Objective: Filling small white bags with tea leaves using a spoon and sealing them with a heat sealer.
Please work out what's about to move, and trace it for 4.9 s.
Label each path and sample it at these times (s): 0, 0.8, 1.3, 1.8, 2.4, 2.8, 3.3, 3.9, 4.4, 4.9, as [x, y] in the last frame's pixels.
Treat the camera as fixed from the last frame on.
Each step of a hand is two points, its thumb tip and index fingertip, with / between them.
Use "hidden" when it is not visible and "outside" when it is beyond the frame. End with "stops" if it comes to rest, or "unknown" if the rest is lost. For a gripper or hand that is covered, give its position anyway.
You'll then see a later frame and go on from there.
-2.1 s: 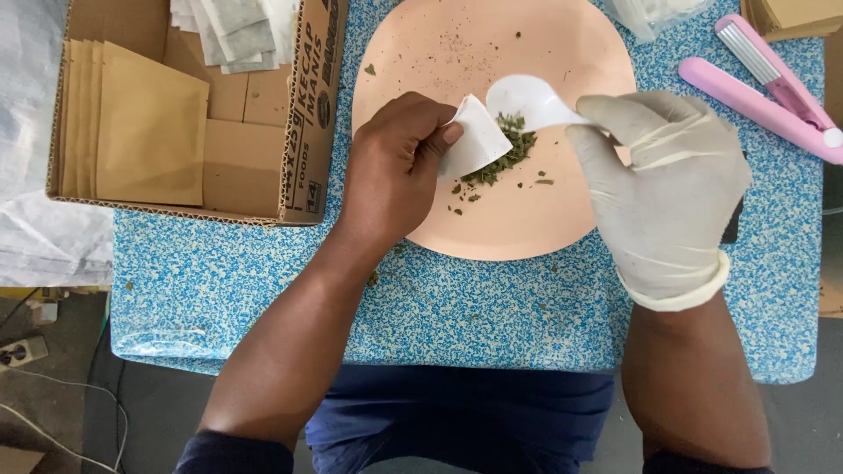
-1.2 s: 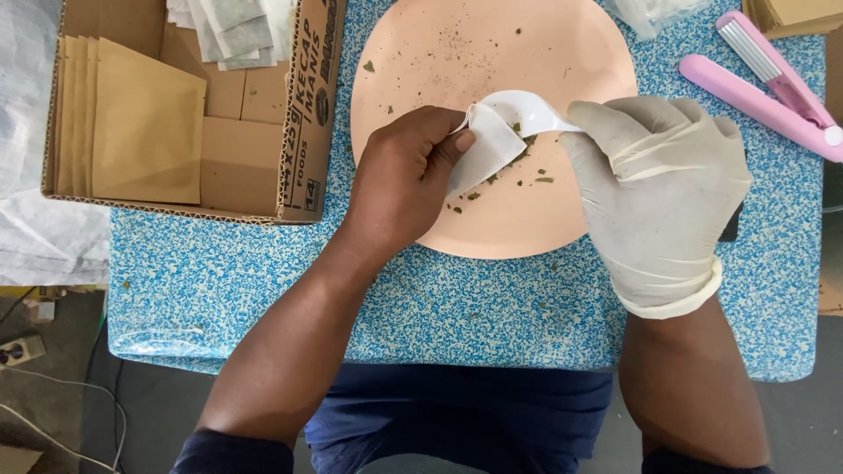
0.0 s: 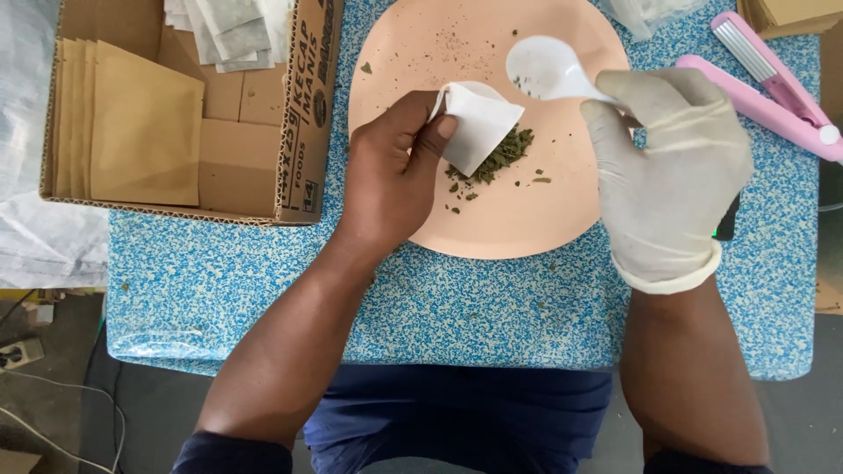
small white tea bag: [477, 128] [490, 126] [503, 117] [503, 123] [497, 129] [505, 122] [488, 137] [486, 137] [480, 132] [479, 135]
white plastic spoon: [569, 79] hidden hidden hidden [521, 109] stops
left hand: [445, 118]/[459, 115] [457, 122]/[472, 104] [456, 124]/[455, 104] [476, 137]/[475, 123] [469, 137]/[445, 77] [452, 123]/[462, 117] [467, 135]/[442, 117] [467, 135]/[457, 102] [469, 128]/[452, 99] [468, 131]/[449, 98]
right hand: [597, 104]/[602, 85] [518, 138]/[517, 107] [550, 119]/[547, 107] [527, 137]/[529, 115] [526, 135]/[521, 128] [535, 128]/[530, 135] [516, 143]/[514, 126] [581, 97]/[562, 103] [819, 178]/[767, 155] [798, 202]/[726, 179]

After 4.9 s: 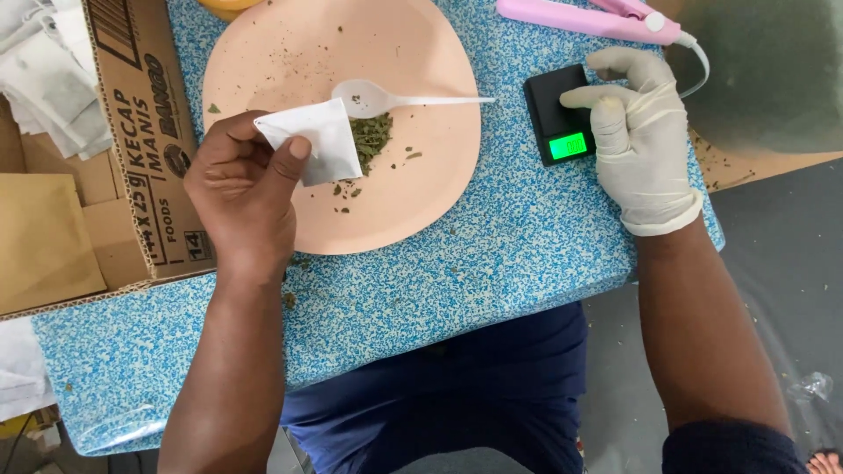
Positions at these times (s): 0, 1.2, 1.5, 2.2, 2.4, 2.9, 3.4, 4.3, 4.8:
small white tea bag: [317, 141] [315, 142] [315, 142] [314, 144] [314, 144] [319, 145] [341, 159] [501, 113] [587, 77]
left hand: [303, 141]/[273, 117] [301, 142]/[273, 121] [302, 142]/[276, 123] [301, 142]/[274, 122] [301, 142]/[277, 120] [305, 143]/[281, 123] [328, 156]/[304, 133] [330, 166]/[305, 109] [331, 156]/[305, 109]
right hand: [606, 103]/[566, 101] [594, 95]/[563, 101] [665, 96]/[595, 120] [626, 97]/[583, 128] [613, 103]/[583, 126] [661, 94]/[608, 86] [406, 175]/[399, 121] [492, 154]/[513, 74] [596, 98]/[605, 48]

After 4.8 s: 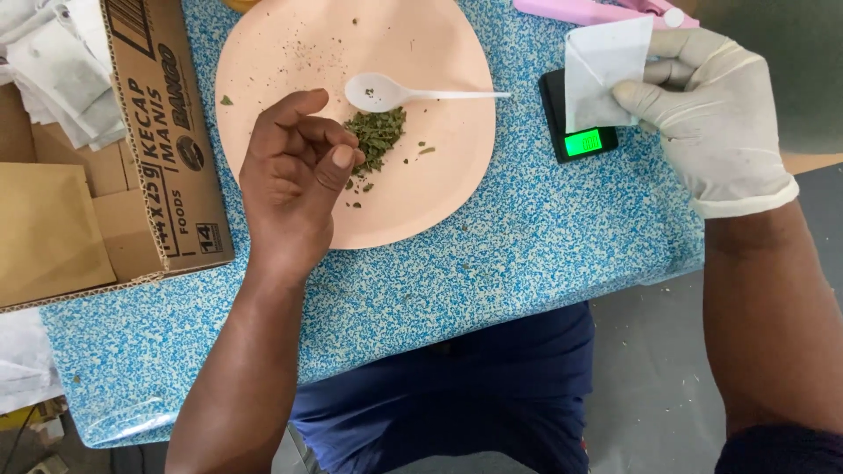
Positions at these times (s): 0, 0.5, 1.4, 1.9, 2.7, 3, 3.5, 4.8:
small white tea bag: [605, 72] [590, 75] [584, 79] [584, 79] [584, 79] [584, 79] [584, 79] [600, 75]
right hand: [613, 94]/[623, 43] [600, 87]/[611, 38] [670, 41]/[643, 43] [678, 41]/[648, 44] [678, 41]/[645, 49] [673, 43]/[645, 49] [675, 41]/[644, 49] [628, 76]/[630, 33]

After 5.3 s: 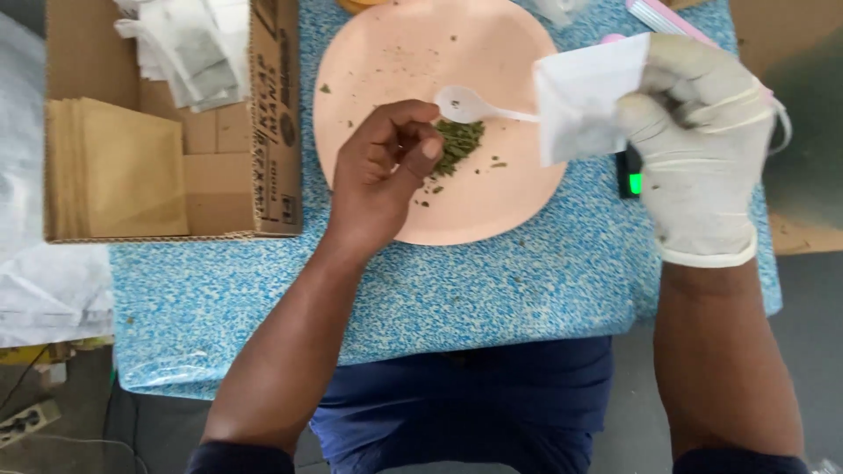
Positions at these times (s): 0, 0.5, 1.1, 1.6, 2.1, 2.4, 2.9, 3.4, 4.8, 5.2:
small white tea bag: [589, 100] [431, 100] [424, 107] [408, 80] [408, 86] [414, 99] [415, 106] [408, 107] [422, 138] [423, 138]
pink heat sealer: [665, 26] [665, 26] [665, 26] [665, 26] [665, 26] [665, 26] [666, 44] [683, 50] [475, 106] [476, 108]
left hand: [431, 146]/[433, 114] [407, 137]/[408, 113] [419, 137]/[404, 127] [400, 126]/[391, 113] [415, 131]/[368, 71] [404, 123]/[374, 68] [391, 116]/[389, 103] [384, 114]/[385, 104] [409, 127]/[409, 114] [410, 129]/[410, 116]
right hand: [611, 108]/[615, 41] [460, 87]/[449, 44] [452, 95]/[455, 51] [419, 145]/[409, 117] [427, 148]/[427, 125] [444, 138]/[436, 118] [675, 36]/outside [690, 90]/[691, 46] [481, 140]/[488, 94] [482, 139]/[489, 97]

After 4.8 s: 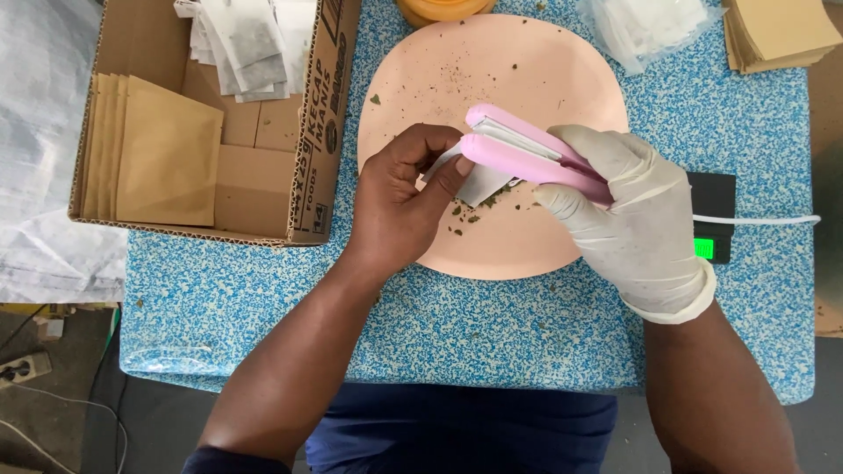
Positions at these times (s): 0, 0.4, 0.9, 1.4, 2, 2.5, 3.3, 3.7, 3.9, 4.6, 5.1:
right hand: [537, 183]/[553, 137] [538, 182]/[554, 141] [534, 182]/[553, 140] [536, 182]/[553, 139] [535, 183]/[553, 147] stops

